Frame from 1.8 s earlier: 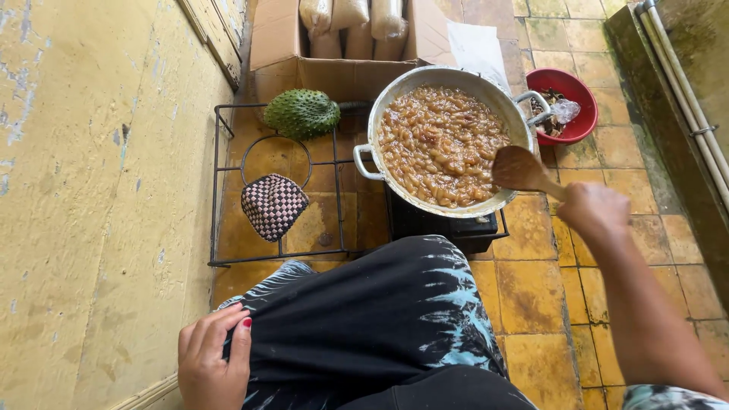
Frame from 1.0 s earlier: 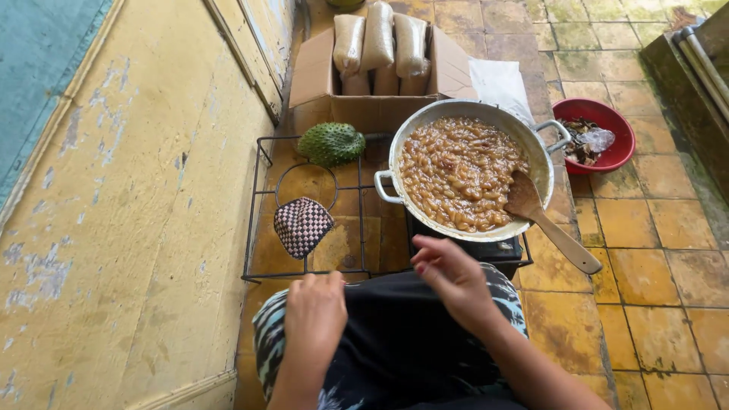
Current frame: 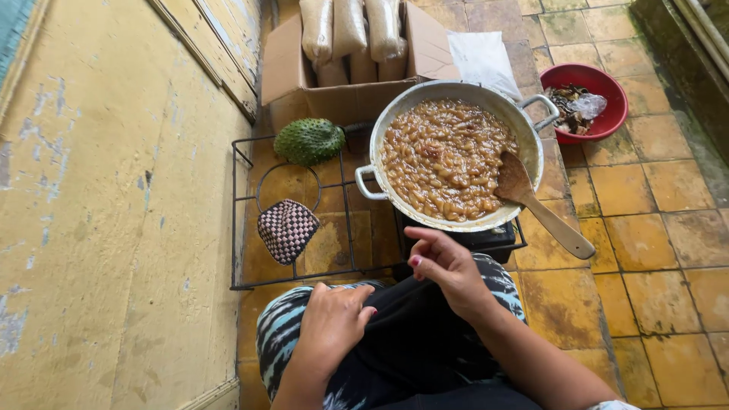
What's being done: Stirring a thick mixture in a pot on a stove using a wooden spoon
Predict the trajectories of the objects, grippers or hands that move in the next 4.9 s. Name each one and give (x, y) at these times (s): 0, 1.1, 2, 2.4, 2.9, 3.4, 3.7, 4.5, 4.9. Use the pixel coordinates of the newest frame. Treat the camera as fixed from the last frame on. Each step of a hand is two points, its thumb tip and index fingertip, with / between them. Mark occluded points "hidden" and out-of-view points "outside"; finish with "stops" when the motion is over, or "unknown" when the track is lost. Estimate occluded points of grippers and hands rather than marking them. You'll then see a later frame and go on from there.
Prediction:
wooden spoon: (540, 211) (471, 169) (463, 193) (470, 183) (454, 180) (483, 176) (495, 171) (503, 168) (505, 163)
left hand: (375, 311)/(373, 293) (373, 315)/(368, 304) (370, 311)/(366, 305) (371, 312)/(366, 309) (369, 310)/(365, 306) (367, 312)/(358, 316) stops
right hand: (413, 261)/(407, 232) (496, 199)/(491, 180) (493, 215)/(481, 206) (498, 207)/(488, 190) (487, 204)/(472, 197) (509, 194)/(498, 193) (516, 190)/(506, 183) (532, 186)/(514, 181) (531, 184)/(518, 181)

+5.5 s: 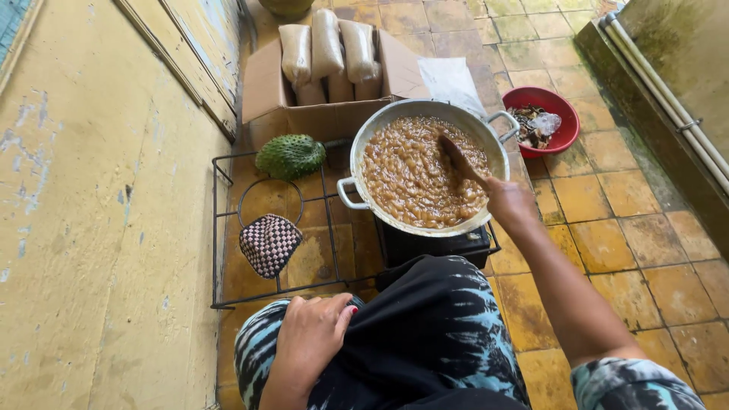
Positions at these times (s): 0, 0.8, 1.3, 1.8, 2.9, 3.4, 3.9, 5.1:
wooden spoon: (475, 175) (479, 164) (460, 177) (463, 179) (464, 175) (483, 163) (467, 174) (465, 175)
right hand: (497, 197)/(482, 187) (502, 184)/(487, 177) (488, 202)/(470, 193) (482, 198)/(473, 193) (486, 195)/(474, 188) (510, 185)/(496, 166) (498, 200)/(478, 187) (490, 193)/(476, 184)

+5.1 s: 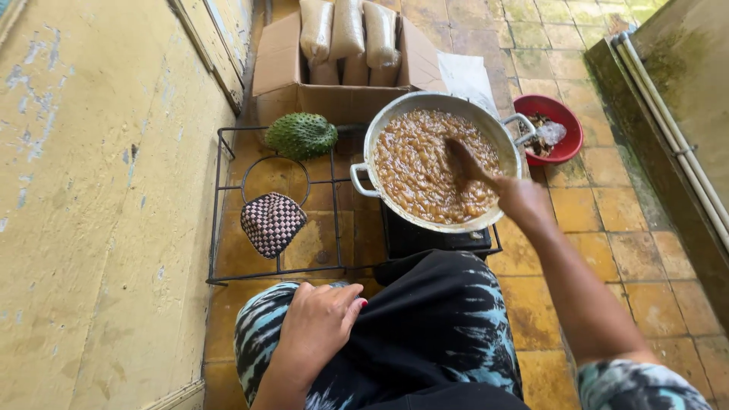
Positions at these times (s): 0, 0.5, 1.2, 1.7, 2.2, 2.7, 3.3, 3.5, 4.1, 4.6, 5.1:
wooden spoon: (482, 175) (499, 164) (496, 164) (479, 188) (501, 169) (486, 174) (489, 177) (492, 166) (509, 185) (480, 170) (504, 199)
left hand: (363, 302)/(356, 301) (362, 303)/(358, 297) (361, 305)/(359, 295) (362, 303)/(360, 290) (363, 303)/(361, 294) (363, 305)/(362, 291) (362, 302)/(360, 290) (363, 303)/(362, 292) (346, 310)/(345, 294) (339, 313)/(337, 296) (339, 322)/(337, 302)
right hand: (505, 196)/(491, 185) (518, 185)/(510, 168) (517, 185)/(505, 170) (502, 211)/(487, 196) (523, 193)/(511, 174) (517, 203)/(492, 187) (520, 206)/(498, 185) (511, 181)/(508, 175) (510, 197)/(519, 187) (504, 180)/(496, 164) (513, 216)/(519, 204)

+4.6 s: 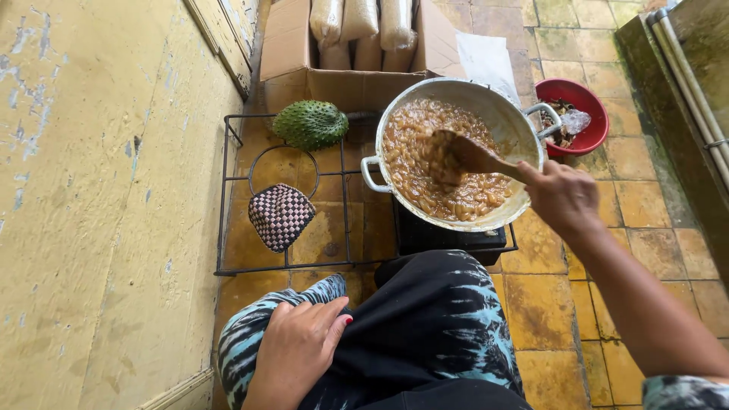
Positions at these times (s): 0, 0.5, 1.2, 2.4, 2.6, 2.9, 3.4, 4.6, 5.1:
wooden spoon: (501, 166) (525, 197) (504, 158) (504, 170) (508, 170) (514, 180) (546, 163) (493, 163) (558, 187)
left hand: (348, 318)/(346, 300) (347, 327)/(346, 306) (335, 329)/(332, 310) (342, 320)/(340, 305) (346, 320)/(344, 304) (351, 322)/(350, 304) (351, 318)/(348, 299) (344, 316)/(342, 301) (341, 324)/(340, 304)
right hand: (527, 178)/(519, 160) (534, 216)/(541, 202) (528, 176)/(525, 157) (520, 182)/(508, 186) (515, 191)/(513, 192) (532, 194)/(548, 209) (557, 181)/(560, 173) (520, 181)/(506, 155) (585, 204)/(573, 196)

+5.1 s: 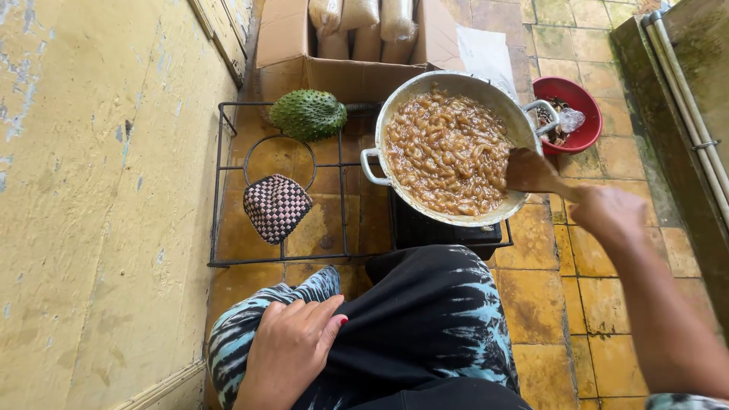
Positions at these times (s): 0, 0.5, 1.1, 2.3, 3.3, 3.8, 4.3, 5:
wooden spoon: (558, 187) (497, 164) (523, 215) (558, 225) (541, 209) (499, 205) (488, 167) (546, 171)
left hand: (342, 318)/(341, 299) (350, 312)/(348, 300) (350, 315)/(348, 299) (418, 299)/(393, 302) (392, 307)/(368, 318) (387, 313)/(362, 323) (380, 313)/(357, 322) (376, 317)/(356, 326)
right hand: (584, 204)/(572, 196) (514, 172)/(511, 159) (532, 248)/(539, 231) (444, 258)/(433, 232) (569, 241)/(558, 218) (502, 224)/(514, 229) (502, 175)/(485, 188) (584, 188)/(595, 194)

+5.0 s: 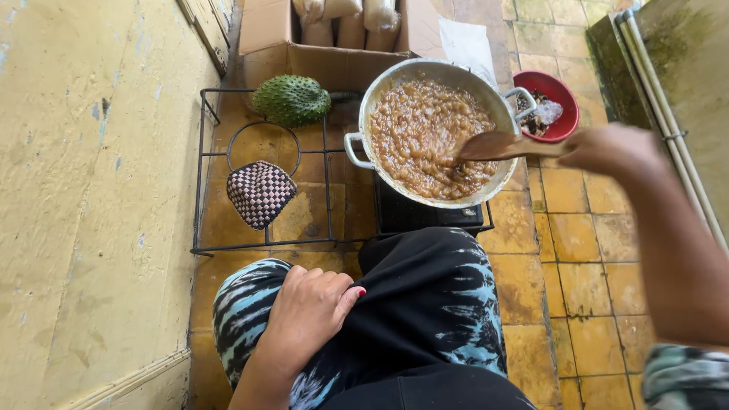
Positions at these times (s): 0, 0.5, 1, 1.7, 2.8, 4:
wooden spoon: (523, 147) (472, 189) (452, 146) (498, 153) (527, 119) (484, 128)
right hand: (558, 163)/(568, 168) (484, 209)/(488, 210) (463, 149)/(446, 158) (526, 172)/(533, 182) (559, 138)/(551, 126) (512, 143)/(497, 127)

